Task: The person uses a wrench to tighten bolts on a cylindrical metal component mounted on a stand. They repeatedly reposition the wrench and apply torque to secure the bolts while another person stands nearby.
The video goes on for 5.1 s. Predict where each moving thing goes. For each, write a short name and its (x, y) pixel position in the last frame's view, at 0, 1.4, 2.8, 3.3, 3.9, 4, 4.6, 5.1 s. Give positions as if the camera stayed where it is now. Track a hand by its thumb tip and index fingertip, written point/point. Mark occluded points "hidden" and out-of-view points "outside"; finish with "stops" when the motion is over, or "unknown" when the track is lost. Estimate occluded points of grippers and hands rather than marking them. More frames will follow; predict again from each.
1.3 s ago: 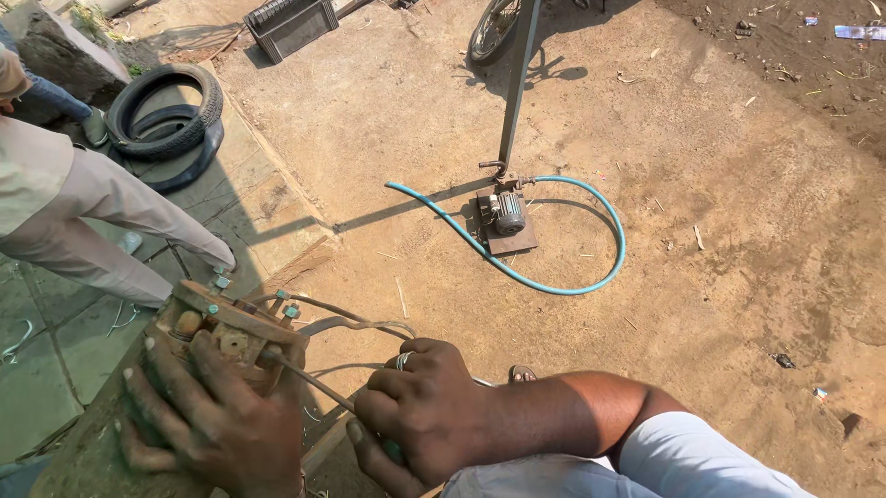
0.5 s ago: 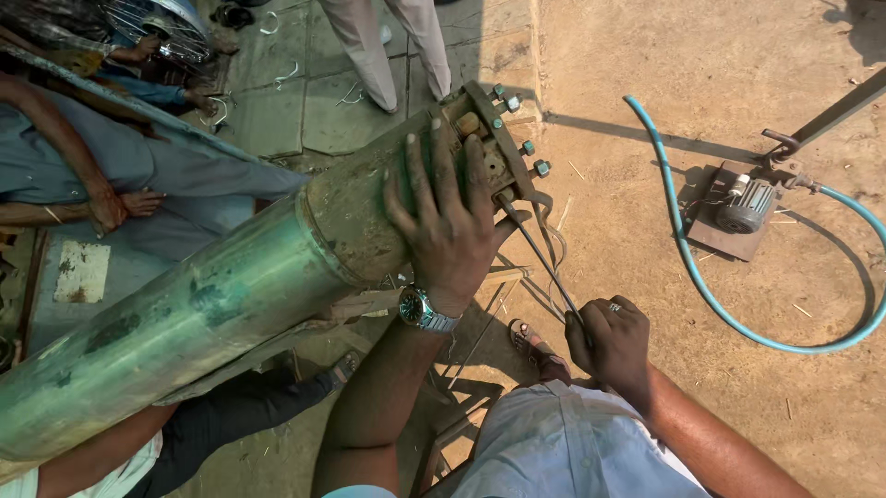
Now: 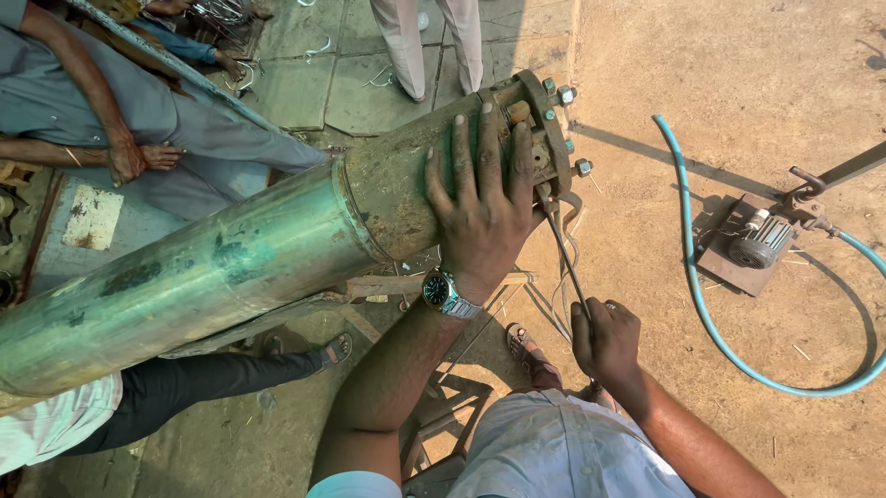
long combination wrench: (569, 267) (598, 280) (538, 11) outside outside outside outside (566, 42)
left hand: (545, 175)/(519, 121) (562, 198)/(509, 119) (511, 175)/(441, 86) (528, 160)/(456, 67) (542, 150)/(460, 60) (537, 155)/(459, 66) (433, 116)/(389, 91) (429, 114)/(387, 93)
right hand: (573, 298)/(584, 317) (626, 330)/(638, 363) outside outside outside outside outside (543, 39)/(548, 22)

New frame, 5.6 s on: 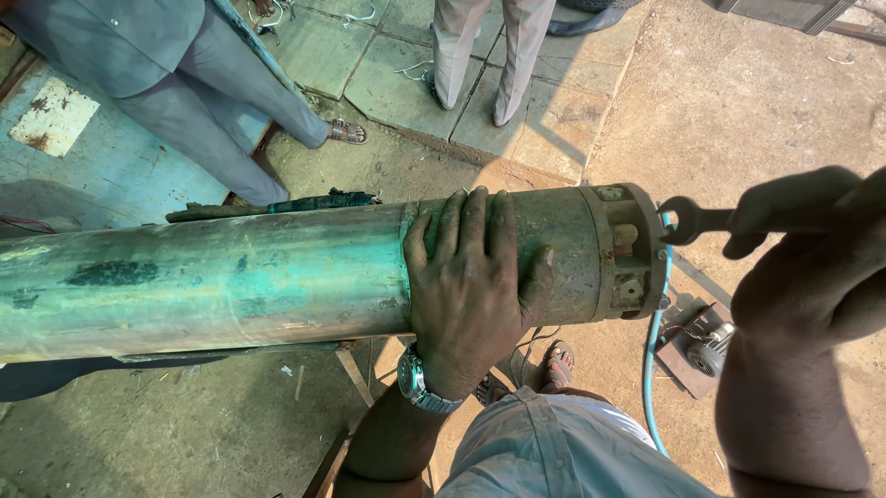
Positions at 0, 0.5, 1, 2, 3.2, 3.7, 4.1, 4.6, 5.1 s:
long combination wrench: (789, 221) (710, 95) (745, 321) (759, 171) (807, 143) (747, 44) (659, 26) (620, 72) (603, 15)
left hand: (545, 249)/(499, 196) (543, 250)/(500, 196) (545, 249)/(498, 196) (543, 251)/(497, 196) (541, 257)/(500, 200) (559, 223)/(521, 174) (655, 180)/(579, 154) (701, 184)/(623, 178) (650, 112)/(599, 132)
right hand: (853, 208)/(804, 174) (695, 102)/(669, 121) (690, 294)/(689, 264) (702, 164)/(681, 171) (787, 134)/(742, 161) (742, 44)/(714, 62) (656, 38)/(635, 62) (630, 62)/(607, 98) (616, 22)/(602, 59)

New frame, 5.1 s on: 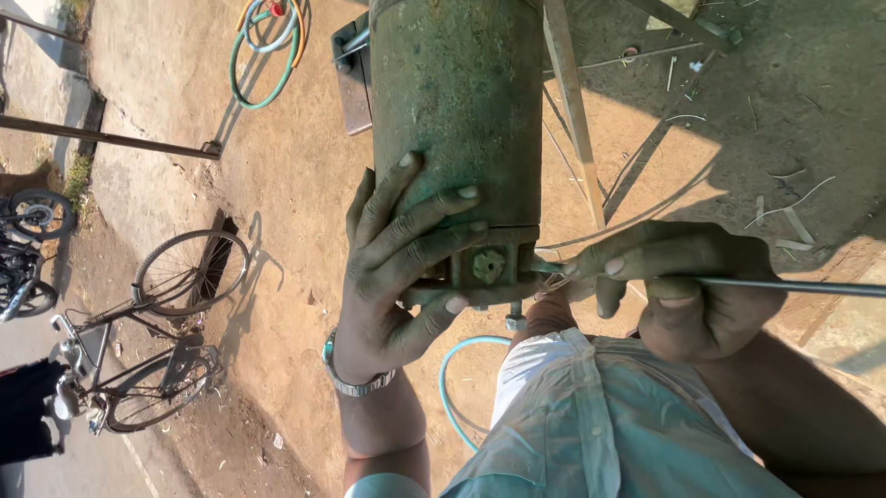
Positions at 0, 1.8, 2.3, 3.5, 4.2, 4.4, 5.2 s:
long combination wrench: (720, 282) hidden (638, 235) (681, 190) (645, 229) (699, 234) (677, 216)
left hand: (473, 297)/(475, 231) (519, 203)/(475, 164) (448, 255)/(429, 214) (440, 248)/(432, 217) (425, 260)/(431, 222) (428, 253)/(430, 218) (434, 247)/(434, 216)

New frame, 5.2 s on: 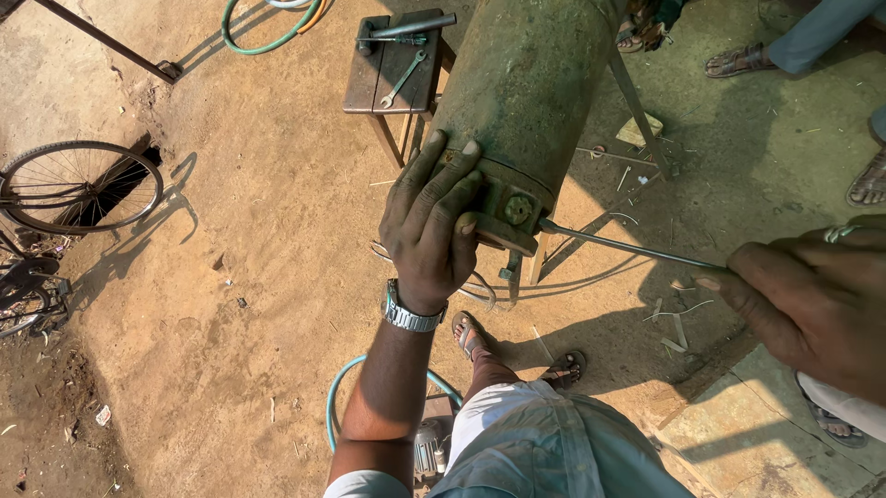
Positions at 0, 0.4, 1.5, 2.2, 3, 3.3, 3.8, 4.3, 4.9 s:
long combination wrench: (664, 256) (647, 285) (661, 254) (604, 286) (659, 253) (658, 257) (641, 262) (648, 262) (601, 274)
left hand: (471, 202)/(474, 179) (462, 213)/(454, 170) (490, 241)/(465, 173) (460, 238)/(435, 198) (472, 224)/(446, 190) (471, 216)/(447, 189) (462, 216)/(440, 191) (461, 215)/(440, 192) (457, 211)/(434, 194)
right hand: (697, 292)/(712, 277) (666, 294)/(688, 290) (709, 289)/(734, 286) (645, 282)/(643, 291) (705, 292)/(740, 293) (704, 293)/(710, 272) (746, 295)/(710, 262) (747, 294)/(717, 263) (635, 287)/(637, 277)

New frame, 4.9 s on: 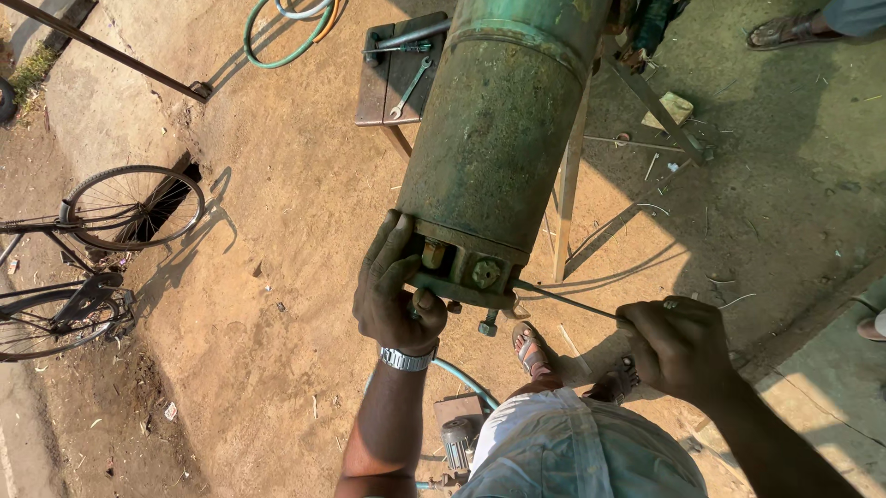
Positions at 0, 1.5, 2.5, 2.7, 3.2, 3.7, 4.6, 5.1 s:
long combination wrench: (595, 310) (606, 296) (660, 284) (649, 278) (650, 308) (656, 311) (670, 293) (625, 307)
right hand: (630, 323)/(632, 313) (622, 299)/(625, 300) (720, 324)/(691, 273) (716, 314)/(697, 283) (690, 334)/(708, 322) (679, 337)/(682, 317) (702, 329)/(734, 322) (647, 301)/(667, 306)

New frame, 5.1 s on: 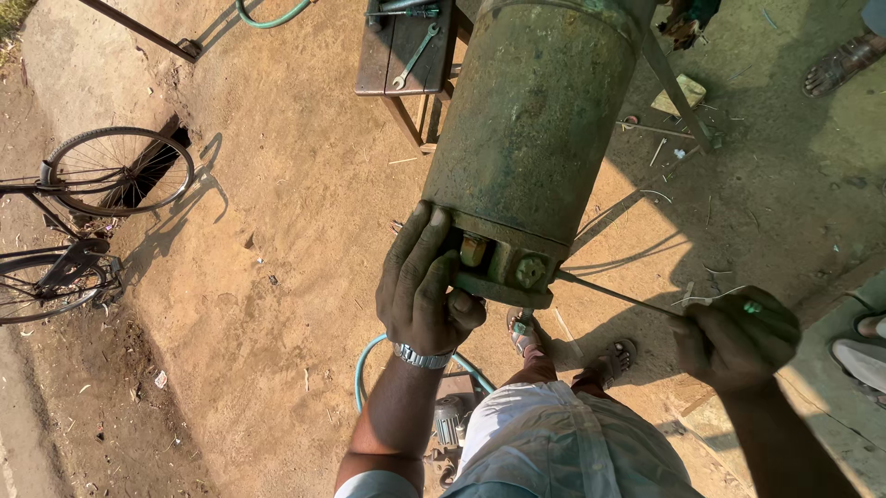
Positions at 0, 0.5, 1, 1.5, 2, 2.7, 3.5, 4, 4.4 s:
long combination wrench: (651, 306) (675, 316) (687, 296) (678, 313) (669, 311) (707, 279) (659, 300) (652, 311) (628, 301)
left hand: (460, 279)/(445, 252) (461, 270)/(449, 242) (463, 271)/(449, 240) (455, 276)/(445, 254) (454, 282)/(443, 250) (457, 271)/(450, 246) (482, 290)/(450, 245) (491, 295)/(413, 201) (491, 295)/(418, 206)
right hand: (676, 301)/(695, 306) (706, 330)/(721, 328) (713, 334)/(733, 302) (725, 342)/(769, 351) (715, 305)/(738, 332) (753, 283)/(799, 286) (693, 339)/(701, 330) (684, 360)/(700, 343) (637, 327)/(668, 332)

